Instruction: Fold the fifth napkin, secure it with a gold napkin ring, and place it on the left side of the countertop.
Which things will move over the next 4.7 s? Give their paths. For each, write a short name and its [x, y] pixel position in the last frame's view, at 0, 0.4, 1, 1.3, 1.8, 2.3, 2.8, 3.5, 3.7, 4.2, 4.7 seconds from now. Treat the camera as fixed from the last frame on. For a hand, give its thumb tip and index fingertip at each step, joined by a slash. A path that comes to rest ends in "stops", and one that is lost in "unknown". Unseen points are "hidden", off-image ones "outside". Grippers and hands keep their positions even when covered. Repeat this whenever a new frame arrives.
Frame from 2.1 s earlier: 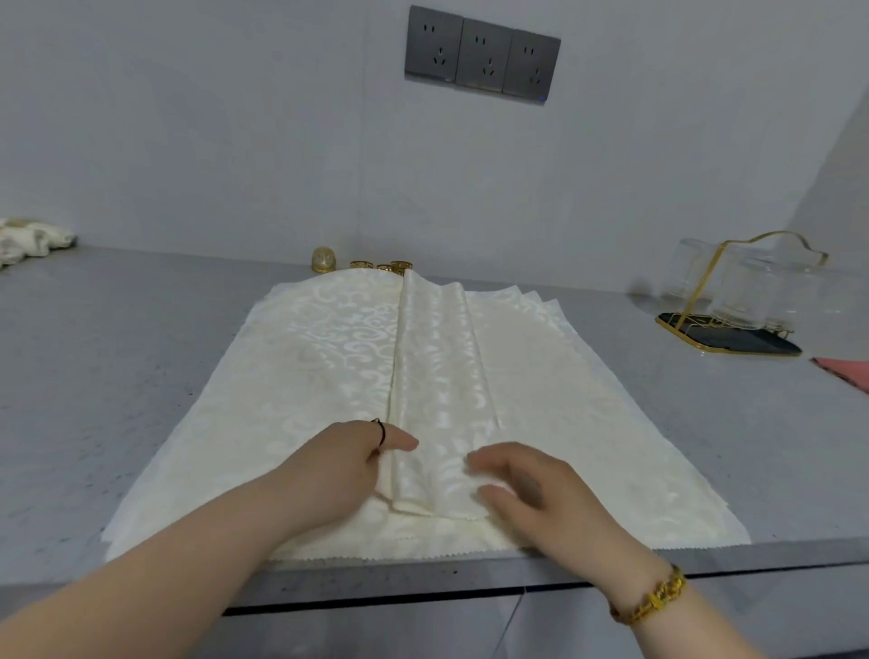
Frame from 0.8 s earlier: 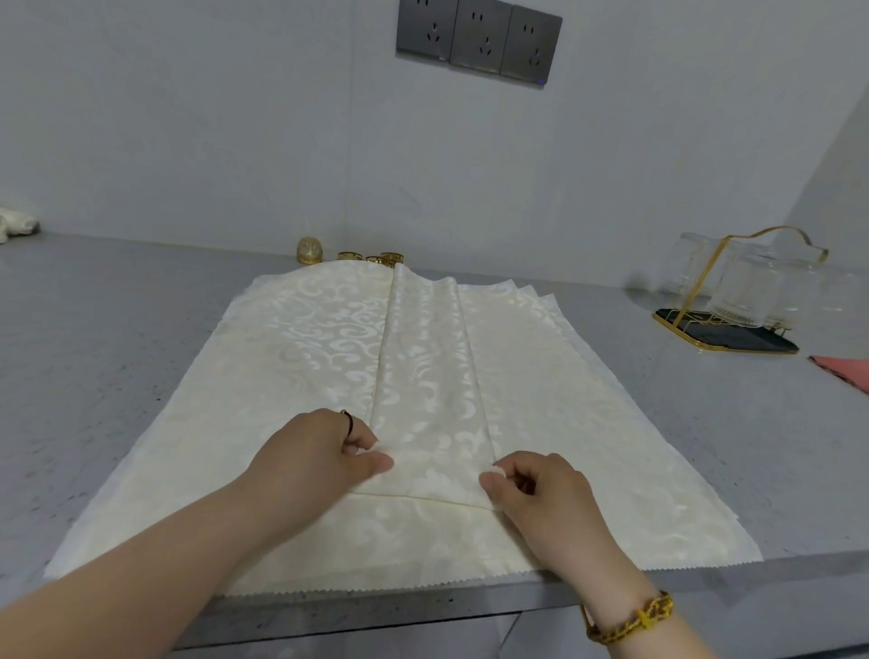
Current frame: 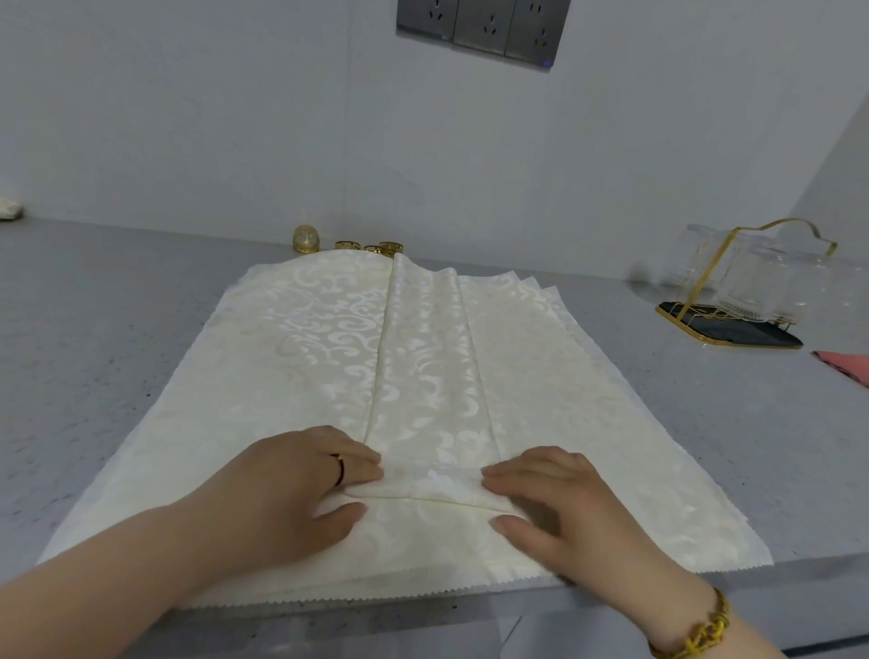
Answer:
cream patterned napkin: [429, 383] [432, 375] [431, 367] [430, 367] [431, 395] [430, 396] [433, 382] [432, 374] [433, 376] [426, 419] [425, 418]
left hand: [363, 509]/[381, 505] [378, 435]/[395, 437] [389, 413]/[382, 405] [384, 469]/[400, 479] [377, 457]/[388, 437] [394, 435]/[388, 437] [384, 413]/[390, 406] [371, 443]/[395, 437] [383, 413]/[424, 364] [367, 437]/[382, 438] [372, 437]/[379, 458]
right hand: [477, 518]/[467, 483] [496, 448]/[475, 447] [480, 437]/[488, 445] [467, 467]/[472, 458] [485, 471]/[488, 459] [479, 454]/[476, 455] [487, 428]/[486, 429] [487, 458]/[474, 440] [489, 433]/[469, 416] [484, 452]/[510, 449] [488, 460]/[479, 470]

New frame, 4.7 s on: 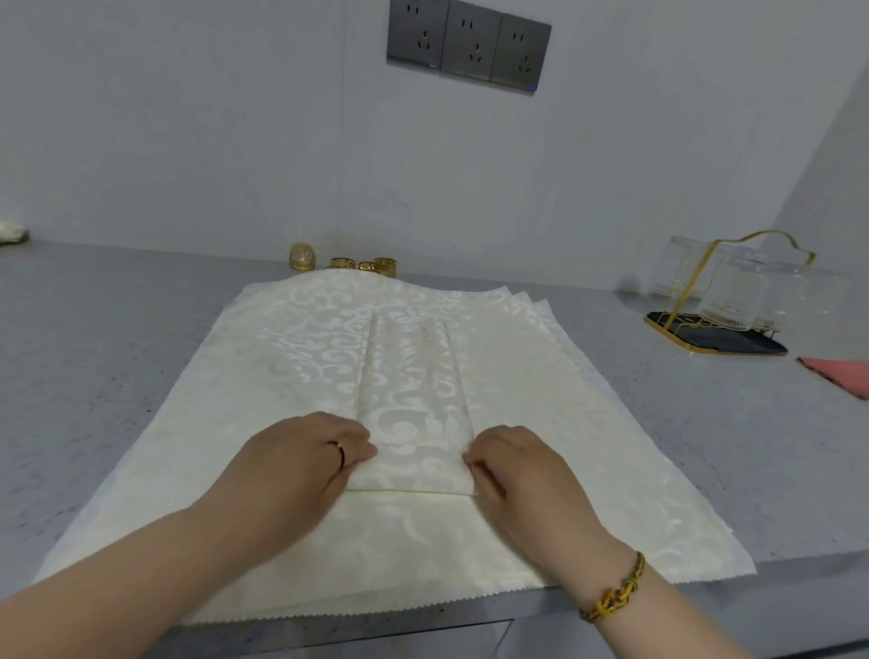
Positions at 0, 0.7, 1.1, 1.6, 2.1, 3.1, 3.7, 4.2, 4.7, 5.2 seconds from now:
cream patterned napkin: [413, 428] [412, 429] [408, 422] [410, 418] [399, 434] [401, 413] [400, 400] [392, 425] [382, 413] [384, 408]
left hand: [362, 447]/[370, 468] [369, 437]/[373, 443] [375, 413]/[361, 401] [384, 422]/[400, 392] [368, 420]/[366, 431] [371, 416]/[372, 392] [398, 423]/[388, 361] [369, 418]/[377, 387] [345, 377]/[331, 391] [361, 400]/[374, 355]
right hand: [474, 467]/[466, 478] [470, 443]/[472, 449] [459, 428]/[458, 423] [465, 445]/[450, 418] [458, 430]/[457, 447] [444, 425]/[443, 409] [443, 384]/[443, 373] [435, 450]/[428, 416] [424, 388]/[443, 408] [424, 418]/[415, 375]

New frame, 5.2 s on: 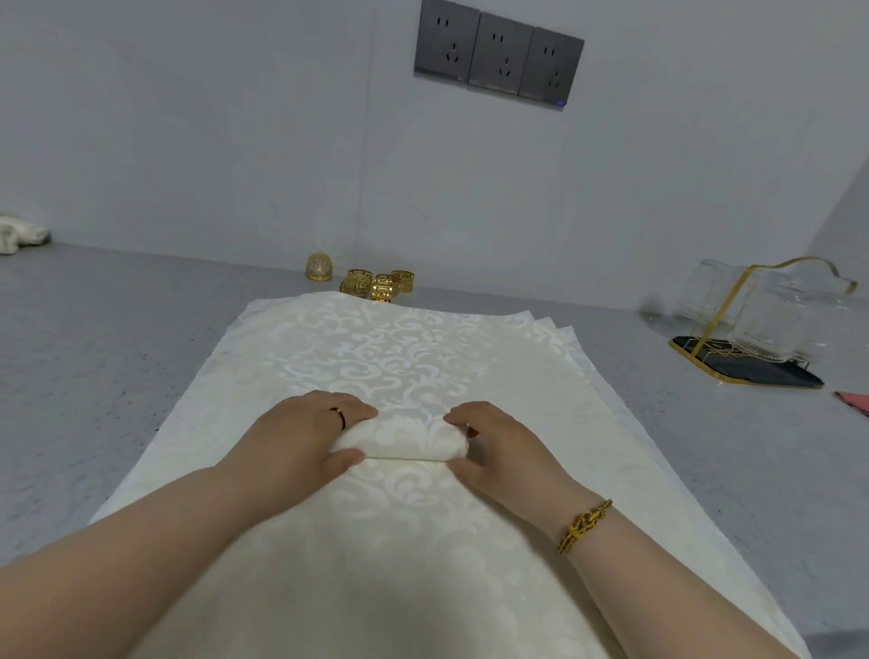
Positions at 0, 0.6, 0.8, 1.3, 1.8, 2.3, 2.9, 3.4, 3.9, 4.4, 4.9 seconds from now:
cream patterned napkin: [402, 438] [391, 470] [403, 458] [411, 445] [414, 445] [413, 439] [427, 431] [332, 389] [327, 382] stops
gold napkin ring: [382, 291] [382, 291] [382, 291] [382, 291] [382, 291] [382, 291] [382, 291] [382, 291] [382, 291] [385, 280] [411, 398]
left hand: [378, 429]/[393, 381] [352, 438]/[376, 409] [384, 458]/[391, 453] [402, 454]/[432, 390] [434, 441]/[449, 405] [424, 440]/[444, 405] [441, 435]/[431, 406] [354, 394]/[345, 368] [347, 387]/[353, 365] [343, 391]/[354, 367] [357, 394]/[354, 363]
right hand: [443, 451]/[435, 403] [440, 467]/[424, 451] [441, 426]/[445, 463] [433, 453]/[434, 435] [434, 439]/[422, 429] [426, 436]/[421, 421] [432, 445]/[435, 424] [431, 397]/[433, 402] [383, 287]/[393, 293] [385, 277]/[374, 290] [391, 404]/[391, 372]

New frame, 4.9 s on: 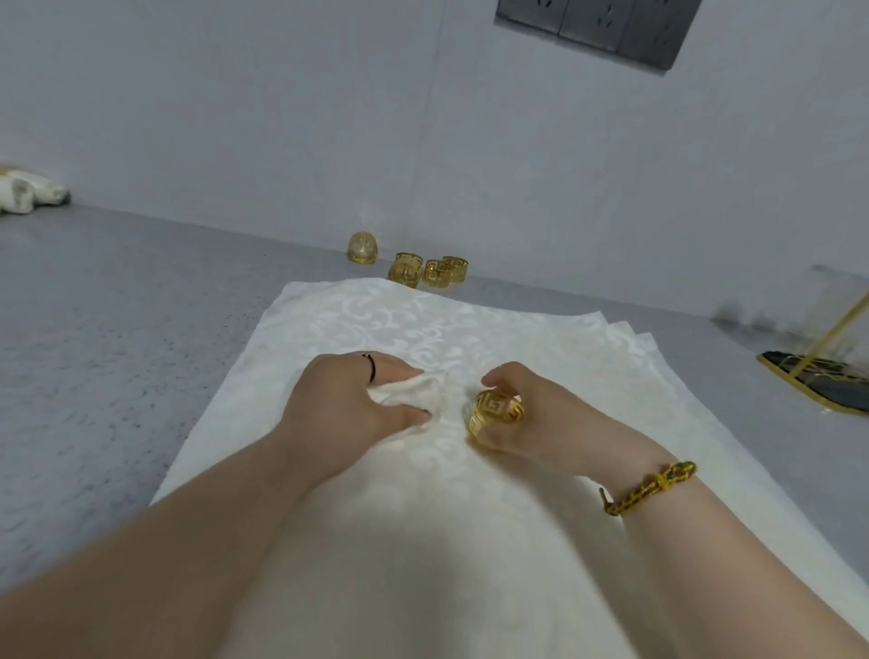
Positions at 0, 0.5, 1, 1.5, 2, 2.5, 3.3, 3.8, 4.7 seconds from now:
cream patterned napkin: [401, 394] [405, 361] [420, 412] [422, 426] [460, 418] [466, 415] [451, 404] [439, 424] [419, 429]
gold napkin ring: [494, 419] [451, 382] [453, 402] [444, 409] [430, 410] [422, 409] [410, 402] [420, 420] [412, 423]
left hand: [433, 413]/[427, 371] [424, 370]/[416, 345] [434, 424]/[439, 388] [452, 445]/[446, 341] [470, 434]/[444, 369] [476, 423]/[425, 384] [450, 420]/[402, 379] [431, 464]/[419, 352] [369, 367]/[352, 336]
right hand: [471, 425]/[468, 383] [427, 398]/[467, 357] [428, 407]/[454, 370] [418, 417]/[454, 395] [434, 405]/[432, 421] [463, 404]/[462, 411] [457, 411]/[447, 358] [448, 431]/[436, 375] [442, 414]/[448, 358]

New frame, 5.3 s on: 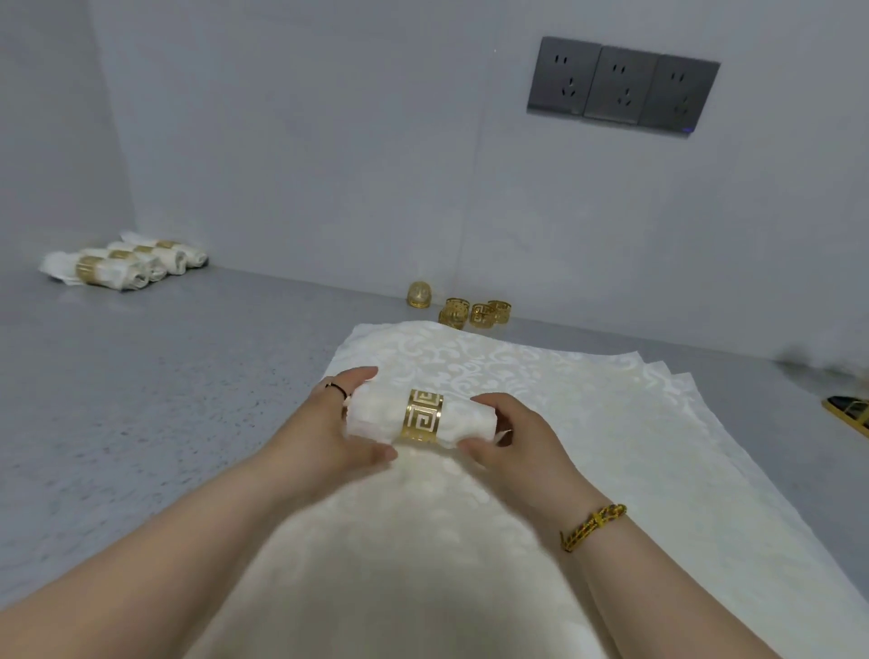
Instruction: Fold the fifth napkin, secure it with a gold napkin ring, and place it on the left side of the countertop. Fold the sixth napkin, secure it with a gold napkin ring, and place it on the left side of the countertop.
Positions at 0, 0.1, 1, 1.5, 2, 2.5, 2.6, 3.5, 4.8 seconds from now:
cream patterned napkin: [421, 416] [400, 402] [62, 321] [76, 282] [71, 280] [79, 280] stops
gold napkin ring: [422, 414] [396, 401] [41, 316] [59, 279] stops
cream patterned napkin: [459, 465] [459, 465] [459, 465] [459, 465] [459, 465] [459, 465] [459, 465] [459, 465] [515, 579]
left hand: [402, 450]/[382, 363] [377, 433]/[354, 337] outside [2, 321]/[6, 300] outside/[4, 303] [40, 334]/[53, 336] [102, 341]/[114, 342] outside outside
right hand: [456, 437]/[459, 400] [431, 429]/[438, 390] [71, 319]/[96, 303] [80, 285]/[106, 270] [70, 293]/[108, 272] [199, 354]/[212, 342] [252, 385]/[263, 367] [401, 610]/[405, 529] outside

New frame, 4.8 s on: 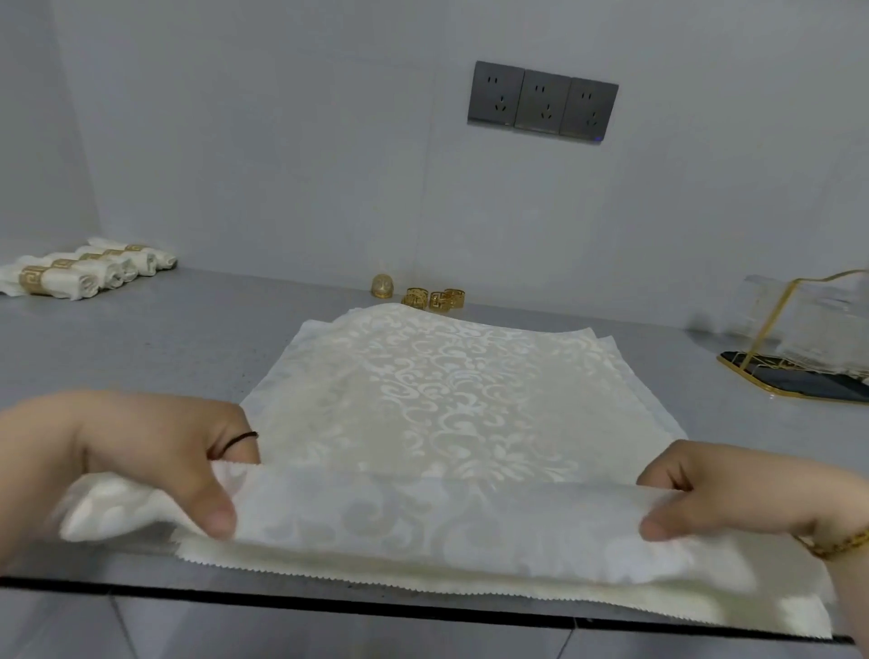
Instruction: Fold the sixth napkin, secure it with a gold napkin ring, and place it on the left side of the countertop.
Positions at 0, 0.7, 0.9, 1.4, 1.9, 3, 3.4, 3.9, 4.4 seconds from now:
cream patterned napkin: [455, 442] [448, 416] [450, 414] [442, 426] [449, 418] [459, 411] [454, 402] [467, 398] [463, 395]
left hand: [224, 539]/[199, 504] [378, 461]/[398, 418] [361, 452]/[366, 478] [379, 447]/[376, 495] [377, 458]/[409, 406] [346, 431]/[376, 435] [380, 421]/[394, 381] [383, 415]/[388, 380] [376, 408]/[385, 380]
right hand: [631, 534]/[694, 537] [471, 419]/[478, 431] [492, 471]/[484, 488] [461, 414]/[455, 398] [461, 382]/[466, 385] [458, 336]/[457, 339] [389, 403]/[390, 388] [636, 432]/[638, 449] [647, 426]/[651, 448]

